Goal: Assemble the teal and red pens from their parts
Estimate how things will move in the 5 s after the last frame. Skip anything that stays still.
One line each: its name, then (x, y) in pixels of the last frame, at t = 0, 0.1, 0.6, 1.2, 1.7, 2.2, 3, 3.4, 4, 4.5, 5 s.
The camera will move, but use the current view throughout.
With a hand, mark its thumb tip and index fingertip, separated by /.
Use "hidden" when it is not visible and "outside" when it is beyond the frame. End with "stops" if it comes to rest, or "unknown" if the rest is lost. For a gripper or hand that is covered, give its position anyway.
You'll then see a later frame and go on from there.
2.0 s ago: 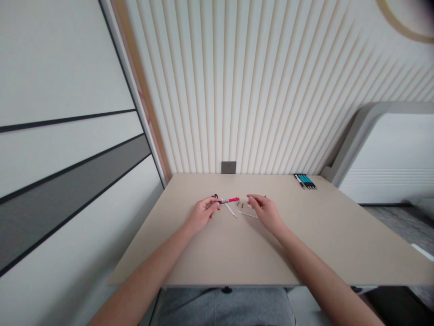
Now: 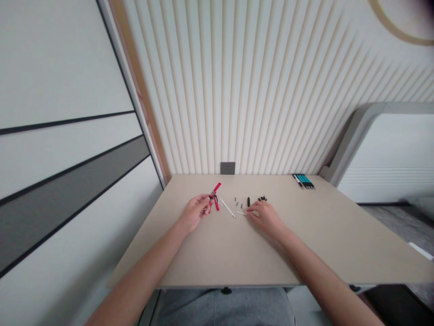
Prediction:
red pen barrel: (215, 190) (216, 191) (225, 204) (227, 206) (230, 212) stops
white ink refill: (243, 214) (244, 214) (240, 205) (241, 208) hidden hidden hidden hidden hidden hidden hidden
left hand: (212, 199)/(214, 201) (212, 199)/(214, 201) (216, 206)/(217, 206) (217, 207)/(218, 208) (219, 210)/(221, 209) (220, 211)/(221, 209) (218, 210)/(222, 207) (219, 209)/(220, 211) (219, 208)/(220, 210) (219, 209)/(219, 210) (218, 208)/(217, 213)
right hand: (248, 212)/(246, 213) (250, 214)/(248, 216) (249, 207)/(246, 209) (247, 208)/(244, 211) (239, 215)/(234, 212) (238, 215)/(234, 209) (240, 214)/(238, 215) stops

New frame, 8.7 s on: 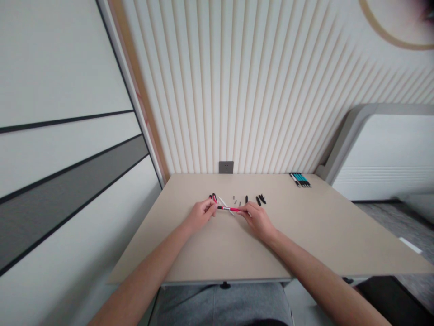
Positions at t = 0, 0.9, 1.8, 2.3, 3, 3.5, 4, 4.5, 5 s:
right hand: (239, 213)/(237, 214) (240, 211)/(238, 212) (240, 212)/(238, 212) (240, 212)/(238, 212) (240, 212)/(238, 212) (240, 211)/(238, 211) (240, 212)/(238, 213) (238, 213)/(235, 207) (240, 209)/(239, 199)

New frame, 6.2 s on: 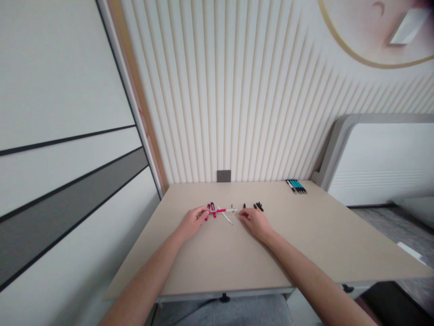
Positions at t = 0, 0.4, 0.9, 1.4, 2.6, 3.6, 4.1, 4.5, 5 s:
right hand: (241, 215)/(238, 215) (239, 216)/(233, 211) (235, 219)/(229, 219) (235, 218)/(231, 215) (240, 213)/(238, 213) stops

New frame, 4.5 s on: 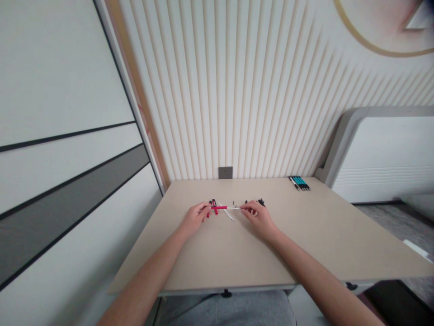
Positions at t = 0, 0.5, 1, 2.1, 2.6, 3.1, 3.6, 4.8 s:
black pen grip: (246, 202) (246, 202) (246, 202) (246, 202) (244, 206) (244, 206) (241, 208) (234, 214)
left hand: (211, 207)/(213, 210) (211, 207)/(213, 210) (211, 207)/(213, 210) (215, 215)/(217, 215) (214, 213)/(216, 212) (211, 209)/(213, 209) (212, 211)/(214, 210) (217, 215)/(219, 213)
right hand: (243, 210)/(240, 210) (243, 210)/(241, 210) (242, 211)/(239, 211) (248, 203)/(250, 206) (247, 206)/(249, 210) (249, 208)/(247, 207) (247, 210)/(245, 209) (240, 213)/(238, 219)

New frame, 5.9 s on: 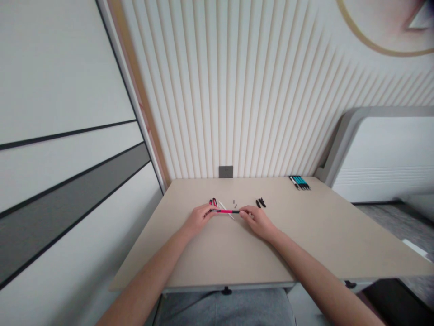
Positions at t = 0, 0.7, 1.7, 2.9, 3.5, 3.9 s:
right hand: (241, 213)/(239, 216) (263, 197)/(262, 198) (258, 200)/(256, 201) (243, 209)/(240, 210) (243, 210)/(242, 214) (243, 209)/(241, 207)

